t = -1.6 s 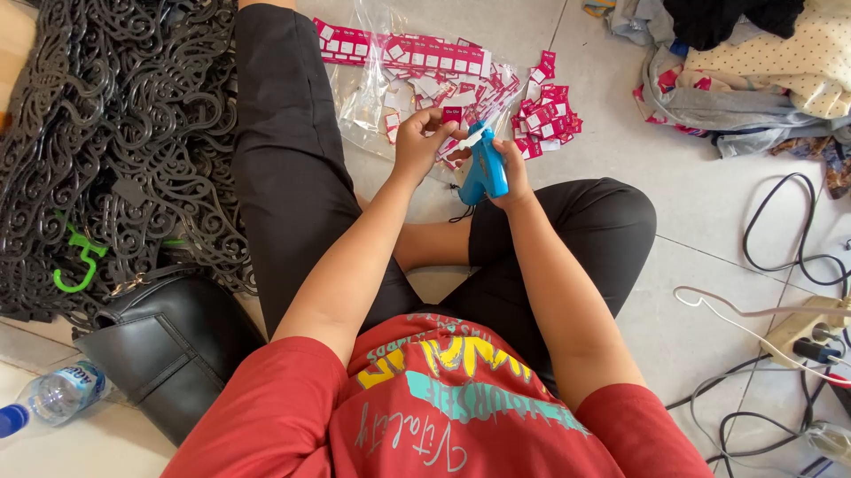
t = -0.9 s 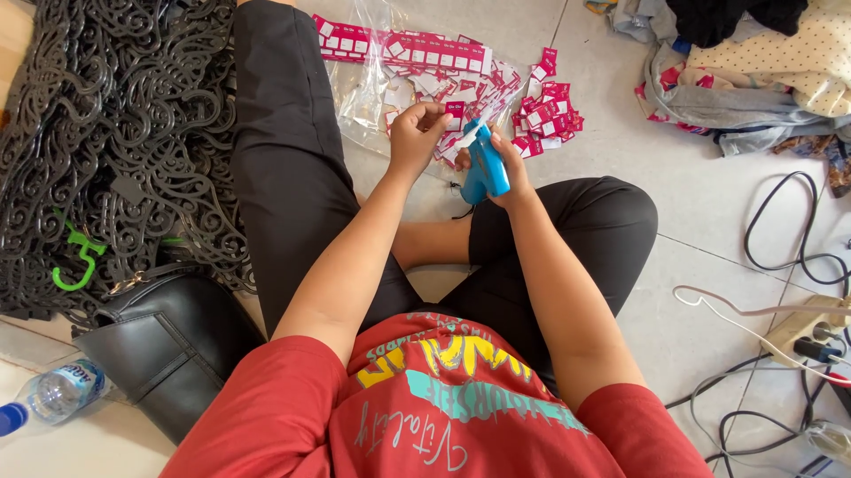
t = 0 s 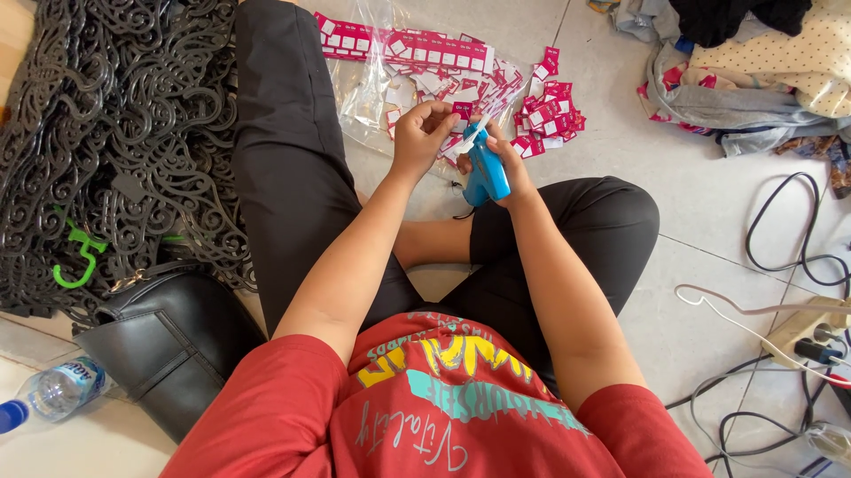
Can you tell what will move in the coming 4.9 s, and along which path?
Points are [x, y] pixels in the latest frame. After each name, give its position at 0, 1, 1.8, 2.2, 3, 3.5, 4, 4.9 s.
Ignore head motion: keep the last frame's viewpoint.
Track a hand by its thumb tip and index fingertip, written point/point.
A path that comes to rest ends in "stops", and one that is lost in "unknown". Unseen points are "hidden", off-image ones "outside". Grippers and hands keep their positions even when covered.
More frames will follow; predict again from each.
blue tagging gun: [485, 165] [484, 168] [485, 169] [489, 165] [544, 134] [543, 150] [522, 168] [521, 211]
small pink price tag: [461, 114] [453, 121] [445, 117] [439, 105] hidden hidden hidden hidden
left hand: [458, 114]/[455, 112] [453, 112]/[456, 115] [442, 109]/[443, 113] [439, 105]/[434, 107] [448, 119]/[440, 108] [450, 166]/[447, 145] [457, 188]/[460, 156] [450, 182]/[447, 171]
right hand: [503, 142]/[476, 111] [508, 152]/[476, 116] [510, 139]/[475, 151] [507, 130]/[461, 127] [583, 101]/[551, 96] [591, 124]/[556, 121] [578, 138]/[537, 129] [579, 187]/[541, 179]

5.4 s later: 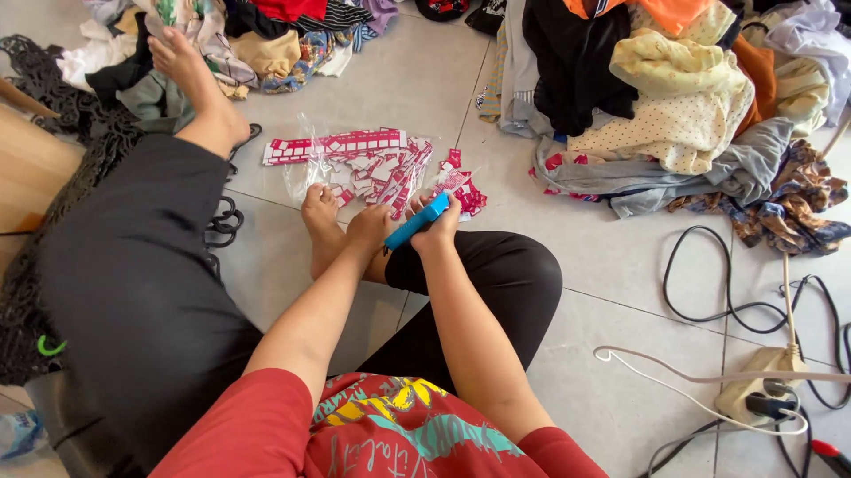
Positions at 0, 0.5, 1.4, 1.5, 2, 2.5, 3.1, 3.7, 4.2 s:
blue tagging gun: [422, 219] [433, 220] [415, 219] [421, 220] [399, 208] [429, 198] [422, 160] [420, 146] [426, 149]
clear plastic bag of tags: [363, 169] [363, 169] [363, 169] [363, 169] [363, 169] [363, 169] [363, 169] [366, 140] [367, 139]
left hand: [388, 213]/[391, 216] [384, 217]/[387, 214] [379, 250]/[377, 246] [386, 252]/[384, 248] [403, 236]/[401, 241] [424, 210]/[425, 222] [390, 182]/[395, 191] [353, 160]/[349, 142] [351, 170]/[353, 165]
right hand: [456, 192]/[432, 194] [462, 195]/[432, 196] [447, 183]/[410, 190] [451, 186]/[416, 194] [429, 171]/[393, 182] [460, 171]/[432, 177] [444, 128]/[411, 134] [432, 110]/[407, 131] [435, 113]/[414, 136]

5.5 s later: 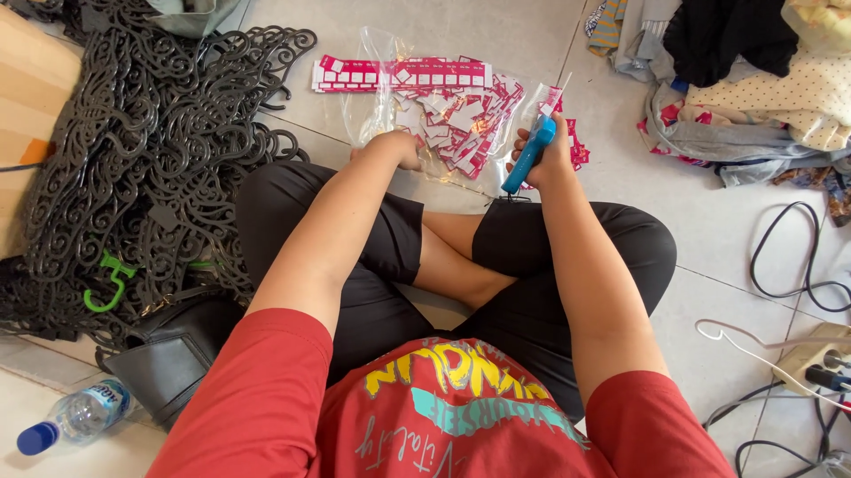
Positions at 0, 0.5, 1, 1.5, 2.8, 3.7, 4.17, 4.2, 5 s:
blue tagging gun: [533, 149] [530, 152] [528, 145] [521, 141] [519, 147] [521, 144] [515, 148] [515, 148] [507, 156]
left hand: [419, 170]/[414, 155] [413, 134]/[411, 122] [349, 102]/[343, 71] [365, 104]/[353, 90] [358, 106]/[365, 88] [378, 113]/[382, 109] [387, 116]/[392, 118] [388, 116]/[393, 119] [404, 118]/[401, 113]
right hand: [558, 110]/[520, 128] [553, 111]/[518, 128] [554, 103]/[513, 122] [547, 99]/[507, 120] [544, 105]/[505, 127] [545, 102]/[506, 123] [534, 105]/[501, 126] [533, 105]/[501, 126] [526, 115]/[500, 133]

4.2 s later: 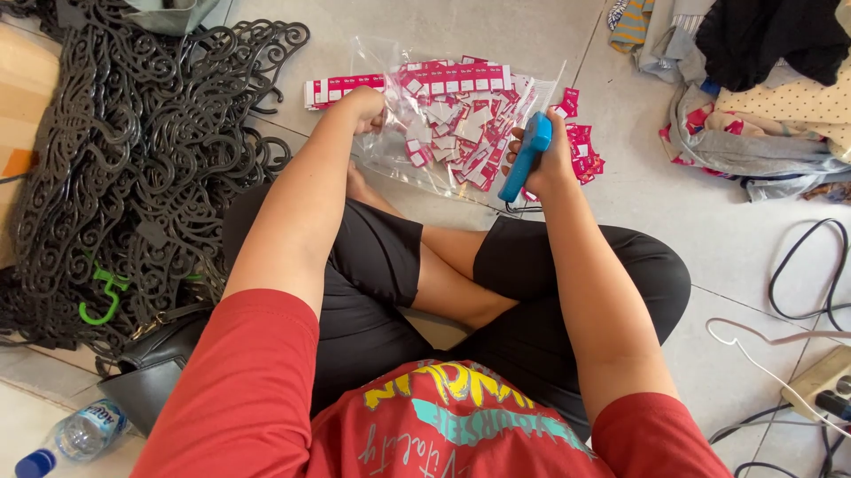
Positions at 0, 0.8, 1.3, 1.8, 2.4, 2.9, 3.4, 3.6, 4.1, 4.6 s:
blue tagging gun: [529, 151] [520, 159] [515, 162] [513, 161] [511, 158] [508, 158] [511, 156] [513, 156] [525, 155] [531, 153]
handful of pink tags: hidden hidden hidden hidden hidden [451, 112] [432, 106] [423, 107] [404, 109] [388, 109]
left hand: [389, 105]/[395, 106] [407, 107]/[405, 101] [408, 100]/[412, 95] [426, 105]/[418, 105] [445, 111]/[426, 107] [438, 100]/[423, 98] [418, 102]/[411, 100] [408, 103]/[404, 101] [400, 109]/[390, 109] [365, 111]/[365, 114]
right hand: [552, 105]/[515, 125] [543, 116]/[513, 133] [531, 116]/[507, 138] [524, 118]/[501, 140] [521, 113]/[498, 138] [516, 113]/[492, 141] [521, 113]/[497, 140] [524, 112]/[499, 139] [543, 112]/[514, 135] [557, 114]/[518, 134]

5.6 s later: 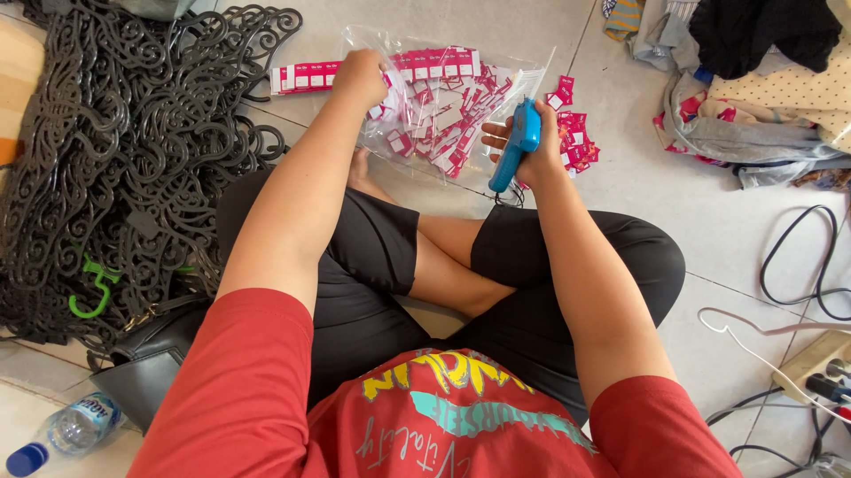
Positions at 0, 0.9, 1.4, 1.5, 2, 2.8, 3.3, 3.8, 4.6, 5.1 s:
blue tagging gun: [520, 139] [525, 136] [521, 135] [522, 134] [506, 152] [514, 134] stops
handful of pink tags: [387, 98] [412, 102] [410, 104] [408, 104] [422, 116] hidden hidden hidden hidden hidden
small pink price tag: hidden hidden hidden hidden hidden hidden hidden hidden [396, 85] [419, 71]
left hand: [371, 85]/[383, 73] [402, 97]/[403, 78] [399, 110]/[401, 76] [403, 103]/[401, 66] [419, 141]/[418, 116] [417, 148]/[428, 98] [385, 126]/[402, 104] [391, 130]/[400, 112] [394, 96]/[394, 93] [409, 69]/[411, 58]
right hand: [545, 99]/[508, 120] [555, 95]/[515, 113] [549, 94]/[508, 115] [551, 94]/[509, 115] [530, 100]/[502, 128] [560, 88]/[500, 104] [546, 83]/[489, 102] [544, 82]/[491, 101] [546, 86]/[496, 105] [537, 93]/[491, 104]

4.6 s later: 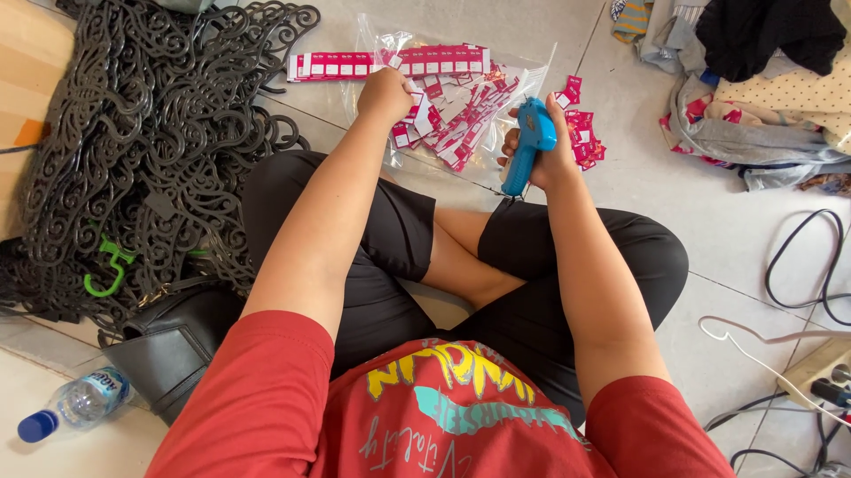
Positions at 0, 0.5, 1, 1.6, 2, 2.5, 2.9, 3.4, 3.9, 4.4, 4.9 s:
blue tagging gun: [529, 139] [525, 143] [531, 177] [520, 173] [515, 169] [521, 161] [565, 139] [552, 170] [527, 178] [523, 174] [514, 185]
small pink price tag: [411, 90] [434, 76] [457, 65] [472, 75] [477, 86] [453, 93] [446, 105] [450, 78] [478, 79] [489, 96] [495, 109]
left hand: [408, 101]/[409, 98] [425, 74]/[427, 63] [439, 70]/[435, 64] [466, 83]/[464, 78] [471, 94]/[465, 88] [450, 103]/[454, 82] [444, 111]/[438, 98] [449, 79]/[438, 69] [475, 83]/[472, 57] [483, 102]/[481, 75] [486, 116]/[485, 99]
right hand: [559, 93]/[509, 111] [550, 100]/[504, 110] [560, 127]/[499, 132] [544, 150]/[501, 122] [557, 137]/[501, 125] [561, 114]/[512, 130] [623, 93]/[576, 101] [569, 158]/[551, 111] [544, 157]/[523, 103] [538, 166]/[523, 113] [521, 165]/[508, 105]

